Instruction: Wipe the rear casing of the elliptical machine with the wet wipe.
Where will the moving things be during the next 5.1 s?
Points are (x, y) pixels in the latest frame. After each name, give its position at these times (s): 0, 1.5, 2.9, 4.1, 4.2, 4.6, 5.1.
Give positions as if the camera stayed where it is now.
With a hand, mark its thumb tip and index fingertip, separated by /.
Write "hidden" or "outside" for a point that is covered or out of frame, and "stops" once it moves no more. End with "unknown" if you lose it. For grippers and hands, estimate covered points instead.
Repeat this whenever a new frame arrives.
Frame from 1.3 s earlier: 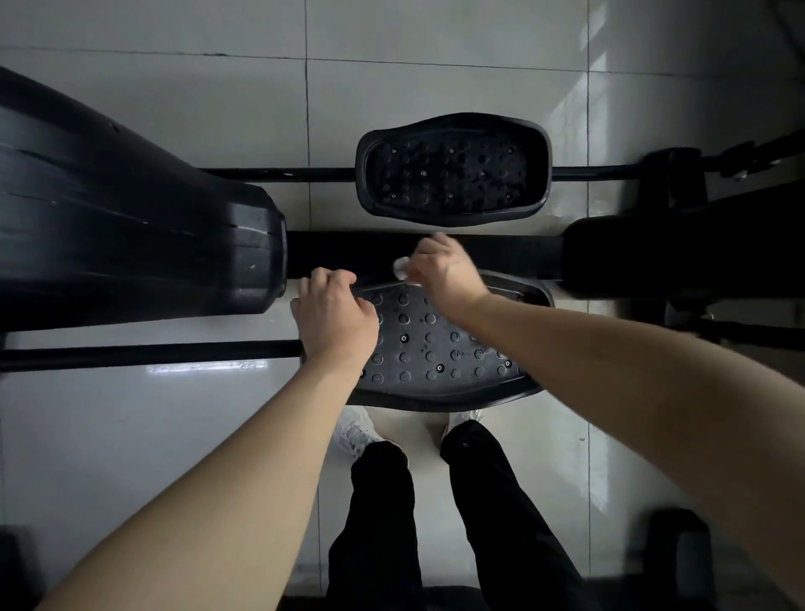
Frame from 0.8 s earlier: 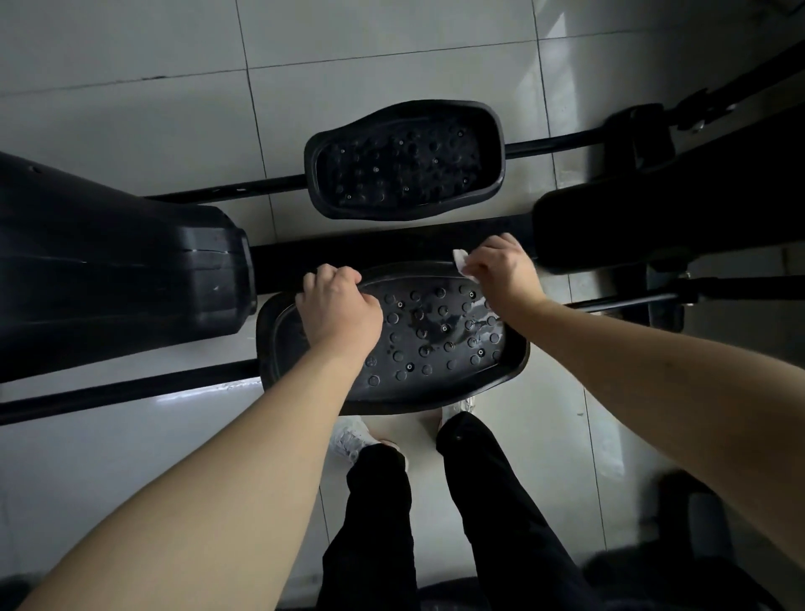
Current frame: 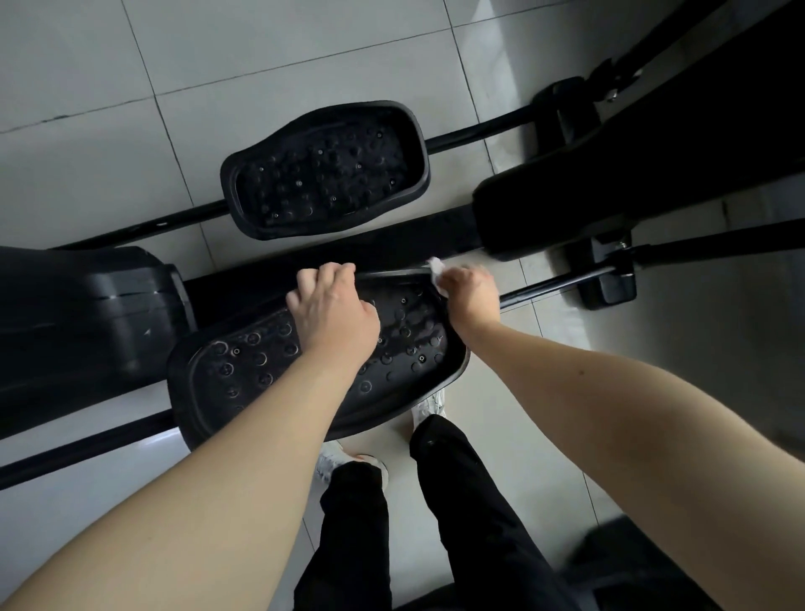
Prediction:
white wet wipe: (438, 272) (102, 460) (23, 486) outside outside (19, 467) outside
left hand: (357, 298)/(349, 264) (94, 489)/(111, 489) (147, 527)/(125, 538) (105, 545)/(96, 543) (118, 552)/(109, 554) (118, 570)/(126, 557) (120, 570)/(129, 545)
right hand: (442, 282)/(440, 282) (102, 427)/(107, 434) outside outside outside (80, 453)/(73, 447) (24, 486)/outside

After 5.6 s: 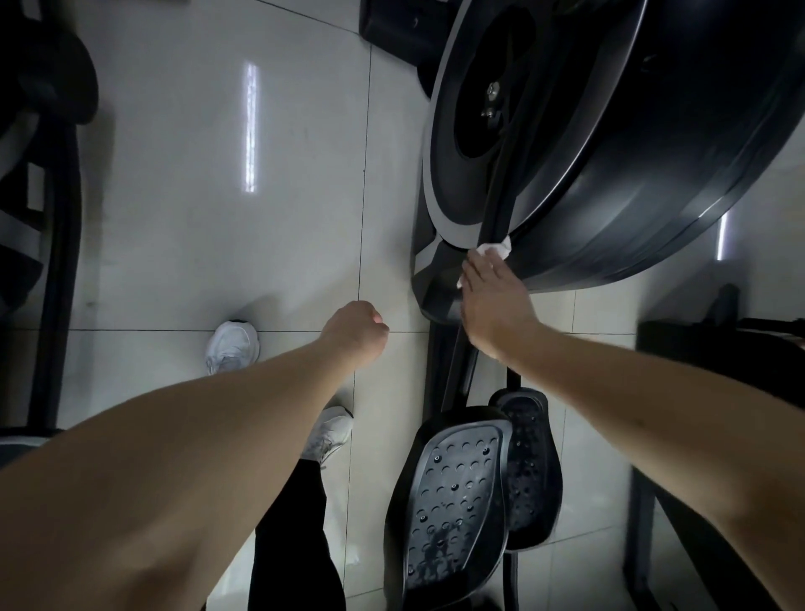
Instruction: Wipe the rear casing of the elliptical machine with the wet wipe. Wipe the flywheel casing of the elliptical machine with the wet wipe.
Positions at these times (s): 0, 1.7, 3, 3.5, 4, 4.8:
white wet wipe: (494, 251) (460, 368) hidden hidden outside outside
left hand: (367, 330)/(379, 334) (404, 347)/(409, 355) (446, 53)/(457, 34) outside outside outside
right hand: (466, 308)/(466, 274) (461, 371)/(461, 374) unknown

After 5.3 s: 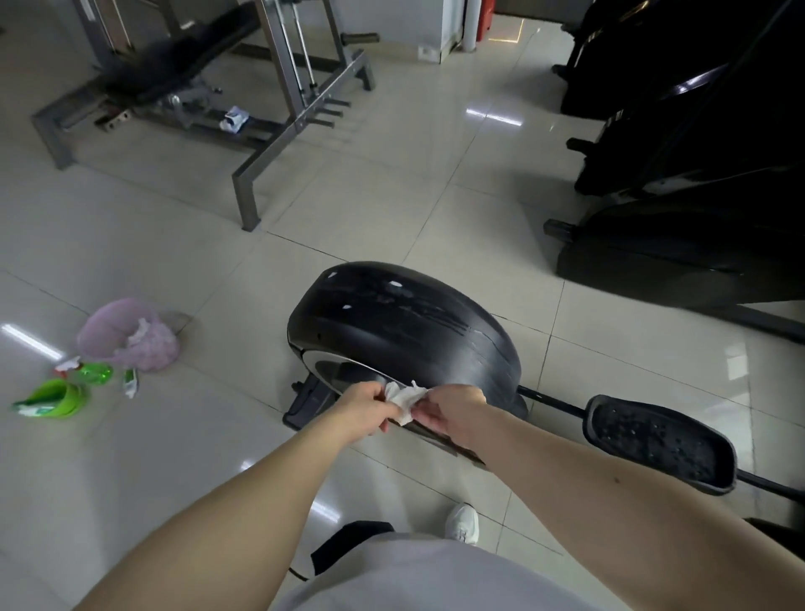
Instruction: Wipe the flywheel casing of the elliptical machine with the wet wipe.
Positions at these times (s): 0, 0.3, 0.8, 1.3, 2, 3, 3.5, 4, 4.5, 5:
white wet wipe: (404, 399) (412, 388) (374, 370) (330, 383) (321, 339) (236, 415) (248, 410) (316, 402) (357, 398) (360, 394)
left hand: (399, 414)/(395, 412) (404, 394)/(416, 393) (364, 369)/(360, 368) (275, 360)/(277, 362) (279, 305)/(281, 308) (213, 368)/(214, 374) (232, 365)/(242, 372) (293, 368)/(313, 363) (334, 381)/(344, 371) (329, 372)/(339, 370)
right hand: (425, 401)/(419, 398) (414, 381)/(415, 375) (381, 376)/(385, 364) (332, 382)/(342, 384) (329, 336)/(322, 342) (235, 415)/(237, 426) (237, 427)/(244, 427) (317, 409)/(318, 413) (361, 397)/(359, 397) (356, 389)/(363, 388)

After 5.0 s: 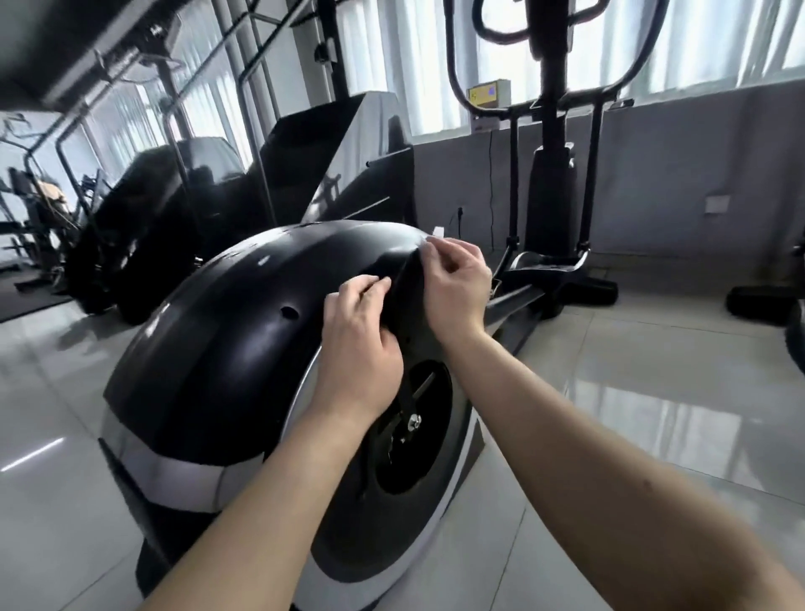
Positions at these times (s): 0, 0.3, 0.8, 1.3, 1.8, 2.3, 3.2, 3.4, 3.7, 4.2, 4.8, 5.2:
white wet wipe: (436, 237) (423, 268) (416, 263) (408, 298) (417, 432) (396, 459) (485, 336) (460, 301) (455, 313) (470, 313) (425, 394) (380, 371)
left hand: (368, 331)/(380, 281) (367, 339)/(377, 288) (373, 370)/(381, 306) (377, 380)/(383, 320) (398, 433)/(395, 403) (398, 462)/(392, 450) (455, 395)/(447, 355) (445, 393)/(437, 356) (440, 389)/(432, 354) (431, 402)/(424, 367) (395, 451)/(388, 405) (362, 459)/(351, 411)
right hand: (425, 246)/(425, 243) (418, 271)/(420, 267) (412, 262)/(411, 259) (402, 304)/(399, 292) (421, 417)/(419, 414) (397, 454)/(398, 442) (489, 329)/(482, 330) (461, 317)/(452, 308) (461, 338)/(450, 324) (472, 340)/(466, 318) (436, 394)/(427, 381) (371, 416)/(377, 365)

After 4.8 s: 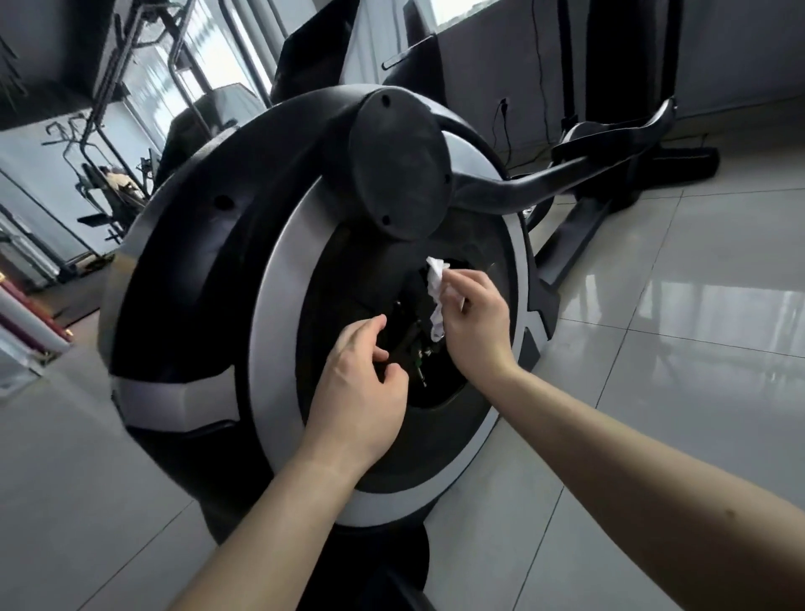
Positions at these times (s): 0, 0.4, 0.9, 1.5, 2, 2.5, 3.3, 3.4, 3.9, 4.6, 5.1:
white wet wipe: (436, 295) (368, 270) (363, 273) (287, 344) (276, 351) (318, 352) (375, 313) (372, 308) (357, 373) (338, 399) (342, 464)
left hand: (392, 357)/(381, 307) (343, 367)/(328, 315) (266, 364)/(273, 329) (228, 348)/(245, 329) (189, 358)/(216, 341) (221, 437)/(234, 398) (272, 437)/(284, 399) (272, 436)/(283, 398) (273, 439)/(292, 407) (267, 449)/(280, 413) (246, 459)/(269, 426)
right hand: (450, 293)/(436, 279) (366, 323)/(364, 263) (350, 347)/(364, 273) (248, 422)/(289, 341) (249, 436)/(270, 358) (295, 419)/(320, 351) (348, 364)/(379, 309) (339, 357)/(373, 303) (367, 449)/(358, 374) (350, 409)/(342, 403) (349, 454)/(346, 464)

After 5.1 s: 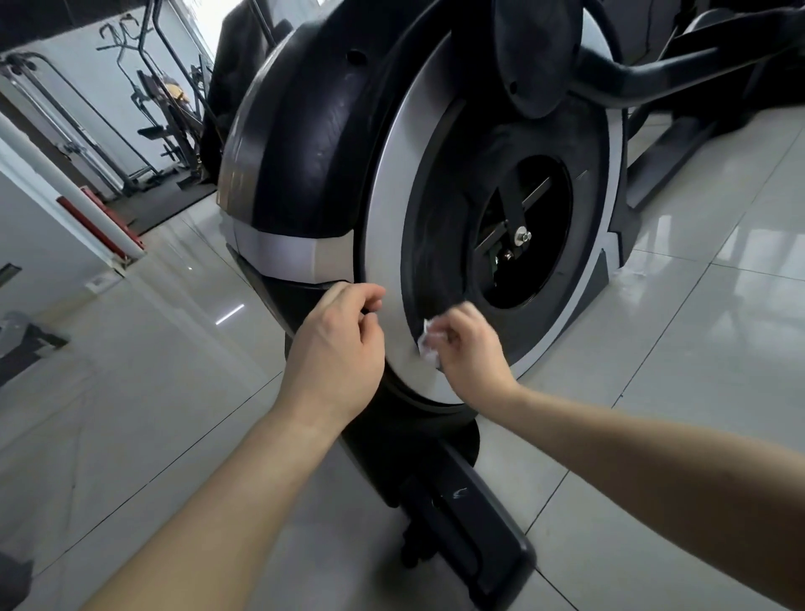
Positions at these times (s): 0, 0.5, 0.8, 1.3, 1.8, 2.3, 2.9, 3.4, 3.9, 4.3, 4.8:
white wet wipe: (429, 341) (390, 317) (427, 328) (457, 321) (452, 322) (472, 308) (470, 359) (434, 321) (470, 371) (462, 388) (470, 325)
left hand: (364, 313)/(381, 289) (350, 306)/(368, 297) (376, 320)/(392, 303) (401, 315)/(410, 292) (416, 313)/(424, 294) (415, 318)/(420, 297) (423, 320)/(428, 302) (406, 318)/(426, 305) (419, 330)/(437, 318) (436, 340)/(449, 327) (445, 328)/(458, 313)
right hand: (435, 334)/(433, 341) (392, 315)/(395, 317) (430, 320)/(426, 320) (466, 311)/(461, 312) (461, 307)/(458, 306) (477, 305)/(479, 305) (478, 357)/(471, 357) (427, 328)/(430, 330) (480, 384)/(471, 389) (466, 402)/(465, 392) (471, 322)/(474, 316)

